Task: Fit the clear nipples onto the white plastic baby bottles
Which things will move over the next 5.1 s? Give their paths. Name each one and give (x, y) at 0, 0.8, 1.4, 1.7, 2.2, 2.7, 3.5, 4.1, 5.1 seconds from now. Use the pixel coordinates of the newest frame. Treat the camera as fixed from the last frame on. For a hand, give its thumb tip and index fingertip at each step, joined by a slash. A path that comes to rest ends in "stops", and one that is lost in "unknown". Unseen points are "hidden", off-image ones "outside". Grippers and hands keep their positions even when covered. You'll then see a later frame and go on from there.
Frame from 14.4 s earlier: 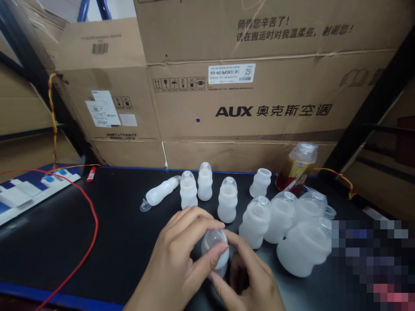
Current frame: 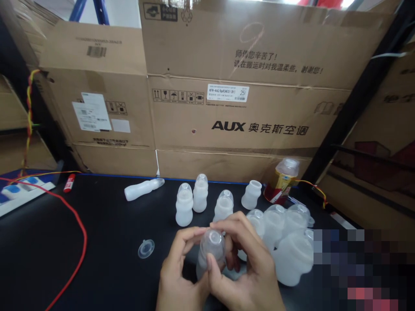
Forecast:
white plastic baby bottle: (209, 263) (211, 264) (211, 267) (213, 274) (215, 273) (214, 278) (215, 277) stops
clear domed bottle cap: (213, 246) (215, 246) (213, 252) (214, 260) (215, 259) (215, 265) stops
left hand: (216, 250)/(204, 238) (216, 251)/(209, 234) (223, 254)/(223, 242) (223, 275)/(231, 256) (221, 274)/(227, 238) (236, 277)/(236, 248) (231, 281)/(217, 221) (221, 269)/(208, 223) (240, 284)/(235, 261)
right hand: (216, 254)/(209, 230) (216, 255)/(209, 235) (208, 276)/(202, 251) (203, 290)/(200, 270) (207, 289)/(205, 275) (209, 291)/(203, 273) (206, 293)/(201, 272) (210, 298)/(203, 278) (212, 291)/(201, 272)

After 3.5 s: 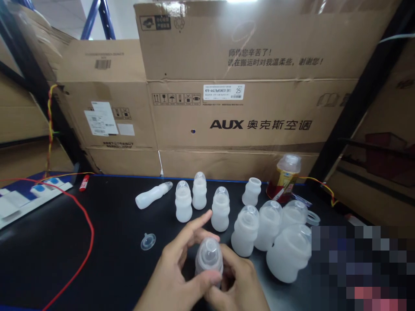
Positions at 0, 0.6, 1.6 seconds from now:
left hand: (220, 270)/(211, 216) (213, 260)/(202, 217) (230, 274)/(227, 253)

